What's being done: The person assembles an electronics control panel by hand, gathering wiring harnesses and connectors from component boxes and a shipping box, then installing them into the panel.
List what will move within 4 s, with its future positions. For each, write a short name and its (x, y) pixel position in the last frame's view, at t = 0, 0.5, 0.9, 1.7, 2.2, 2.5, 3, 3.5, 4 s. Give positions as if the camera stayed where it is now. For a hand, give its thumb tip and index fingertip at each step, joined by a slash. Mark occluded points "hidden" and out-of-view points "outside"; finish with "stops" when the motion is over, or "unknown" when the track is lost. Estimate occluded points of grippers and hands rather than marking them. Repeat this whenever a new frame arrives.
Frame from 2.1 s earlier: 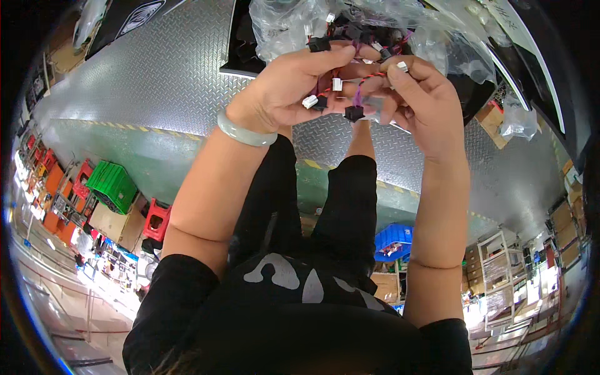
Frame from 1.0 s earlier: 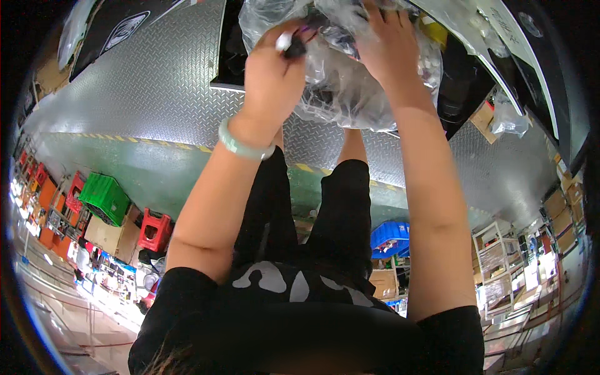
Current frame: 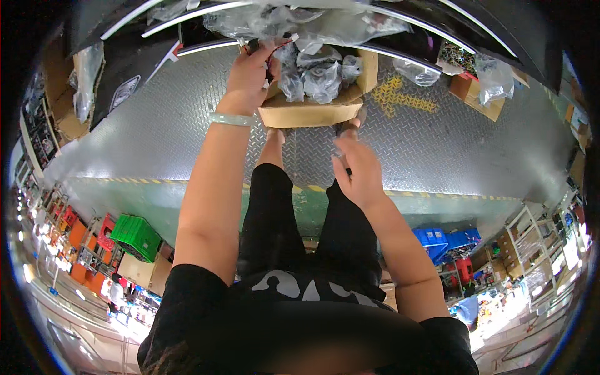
bunch of switch wire harnesses: (262, 50) (302, 157) (389, 259) (520, 317) (551, 285) (559, 277) (564, 263) (579, 244) (584, 234)
left hand: (270, 39)/(282, 47) (311, 153)/(320, 157) (420, 238)/(431, 236) (529, 312)/(526, 314) (550, 289)/(548, 283) (560, 277)/(552, 280) (565, 261)/(560, 262) (581, 239)/(576, 244) unknown
right hand: (339, 159)/(341, 142) (401, 203)/(403, 189) (412, 252)/(419, 238) (506, 319)/(514, 323) (553, 287)/(556, 278) (558, 282)/(560, 276) (566, 267)/(566, 262) (579, 247)/(579, 245) (583, 236)/(583, 234)

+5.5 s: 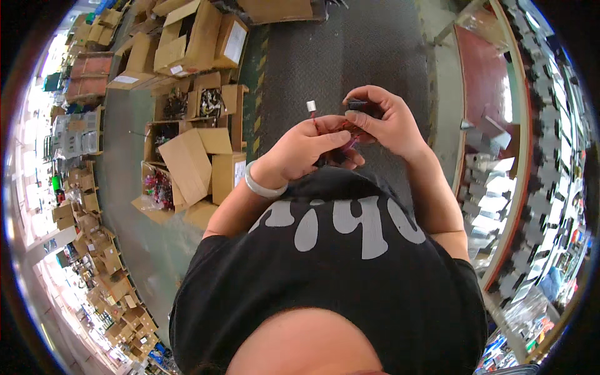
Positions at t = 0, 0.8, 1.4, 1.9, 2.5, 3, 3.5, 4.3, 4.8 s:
bunch of switch wire harnesses: (339, 134) outside outside hidden hidden hidden hidden hidden hidden
left hand: (348, 131)/(362, 126) outside outside unknown
right hand: (351, 113)/(349, 99) outside unknown

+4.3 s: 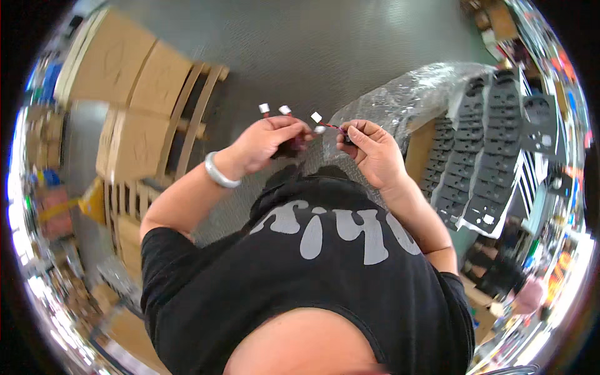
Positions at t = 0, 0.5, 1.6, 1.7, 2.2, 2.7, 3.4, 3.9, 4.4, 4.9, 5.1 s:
bunch of switch wire harnesses: (287, 137) (328, 12) outside outside (520, 27) (526, 32) (544, 54) (551, 85) (552, 100) stops
black switch with purple-red wires: (337, 130) (415, 25) (496, 10) (496, 6) (529, 37) (546, 55) (548, 89) (554, 107) (555, 110) stops
left hand: (301, 122)/(311, 131) (330, 4)/(337, 8) (487, 1)/(488, 2) (493, 4)/(494, 6) (521, 29)/(521, 30) (528, 33)/(528, 34) (545, 55)/(545, 55) (551, 87)/(551, 87) (553, 104)/(552, 103) (546, 101)/(546, 100) (548, 100)/(547, 100)
right hand: (354, 127)/(348, 124) (422, 26)/(415, 26) (498, 13)/(498, 14) (498, 8)/(498, 9) (529, 38)/(531, 40) (546, 56)/(548, 59) (549, 89)/(550, 92) (553, 106)/(554, 108) (555, 111)/(555, 112) stops

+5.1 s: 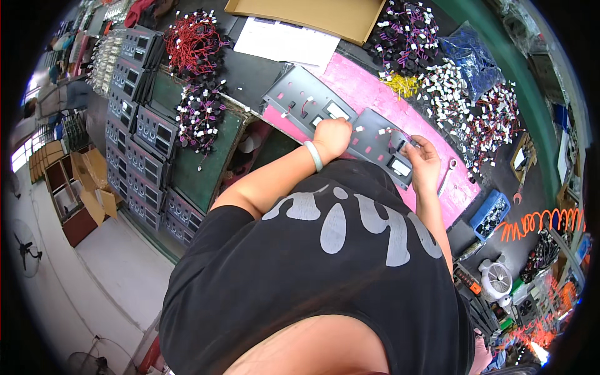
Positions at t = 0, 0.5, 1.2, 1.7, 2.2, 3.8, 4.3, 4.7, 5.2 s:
bunch of switch wire harnesses: (347, 130) (343, 134) (346, 133) (352, 134) (353, 133) (214, 120) (225, 128) (220, 129) (216, 126)
black switch with purple-red wires: (408, 141) (394, 161) (407, 180) (424, 174) (417, 177) (325, 113) (316, 111) (318, 107) (322, 108)
grey NBC 350 control panel: (307, 102) (307, 102) (307, 102) (307, 102) (307, 102) (266, 106) (275, 107) stops
left hand: (346, 133)/(344, 133) (341, 140)/(338, 136) (344, 136)/(341, 133) (349, 138)/(350, 133) (355, 138)/(351, 133) (232, 118)/(228, 117) (241, 123)/(236, 119) (235, 124)/(229, 119) (232, 124)/(228, 120)
right hand: (408, 145)/(412, 137) (396, 165)/(399, 160) (405, 183)/(412, 177) (423, 172)/(429, 168) (419, 177)/(424, 173) (325, 117)/(329, 110) (307, 112)/(311, 108) (309, 108)/(318, 96) (306, 116)/(314, 103)

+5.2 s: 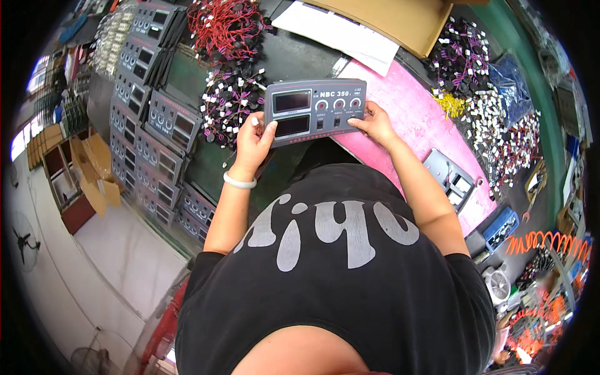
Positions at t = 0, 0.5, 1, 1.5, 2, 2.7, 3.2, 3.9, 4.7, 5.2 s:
bunch of switch wire harnesses: (256, 125) (346, 142) (392, 152) (399, 146) (417, 164) (427, 191) (434, 192) (428, 192) (417, 173) (390, 176)
black switch with purple-red wires: (367, 112) (397, 172) hidden hidden hidden hidden hidden hidden hidden hidden
grey NBC 350 control panel: (315, 110) (327, 103) (348, 122) stops
grey NBC 350 control panel: (449, 178) (449, 178) (449, 178) (462, 201) (490, 227) (490, 243) (493, 245) (493, 225) (476, 204) (444, 154)
black switch with purple-red wires: (449, 172) (449, 172) (459, 187) (482, 220) (481, 217) (459, 225) (468, 239) (471, 230) (456, 211) (454, 203)
left hand: (276, 124)/(270, 118) (355, 147)/(348, 139) (398, 155)/(391, 150) (408, 150)/(401, 139) (431, 175)/(435, 167) (444, 204)/(449, 189) (450, 205)/(455, 194) (449, 198)/(455, 187) (438, 177)/(439, 169) (399, 159)/(406, 150)
right hand: (351, 120)/(358, 106) (395, 173)/(397, 166) (437, 175)/(445, 173) (468, 203)/(473, 196) (473, 206)/(473, 203) (468, 205)/(463, 200) (466, 213)/(466, 209) (459, 231)/(462, 203) (456, 212)/(454, 198) (448, 172)/(454, 161)

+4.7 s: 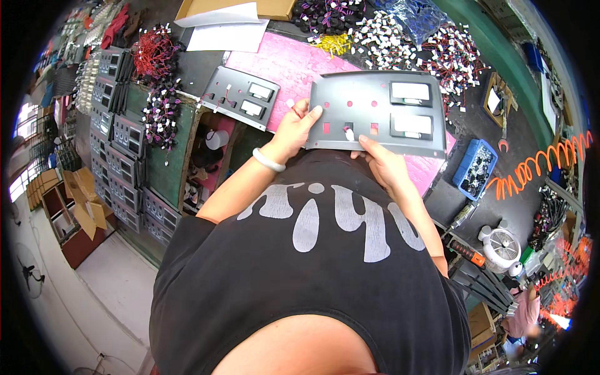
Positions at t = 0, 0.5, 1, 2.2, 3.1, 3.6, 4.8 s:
bunch of switch wire harnesses: (296, 110) (272, 122) (286, 125) (302, 100) (312, 106) (304, 101) (303, 99)
grey NBC 350 control panel: (375, 113) (346, 93) (331, 103) (343, 103) (355, 105) (349, 102) (348, 100)
black switch with purple-red wires: (349, 130) (347, 124) (345, 117) hidden hidden hidden hidden
left hand: (321, 106)/(327, 101) (271, 102)/(282, 95) (288, 112)/(299, 100) (324, 101)/(308, 108) (333, 107)/(324, 110) (326, 103)/(316, 108) (322, 101)/(309, 108)
right hand: (363, 138)/(359, 126) (361, 111)/(365, 98) (298, 128)/(291, 118) (366, 124)/(368, 115) (373, 127)/(375, 118) (369, 131)/(370, 120) (357, 130)/(355, 110)

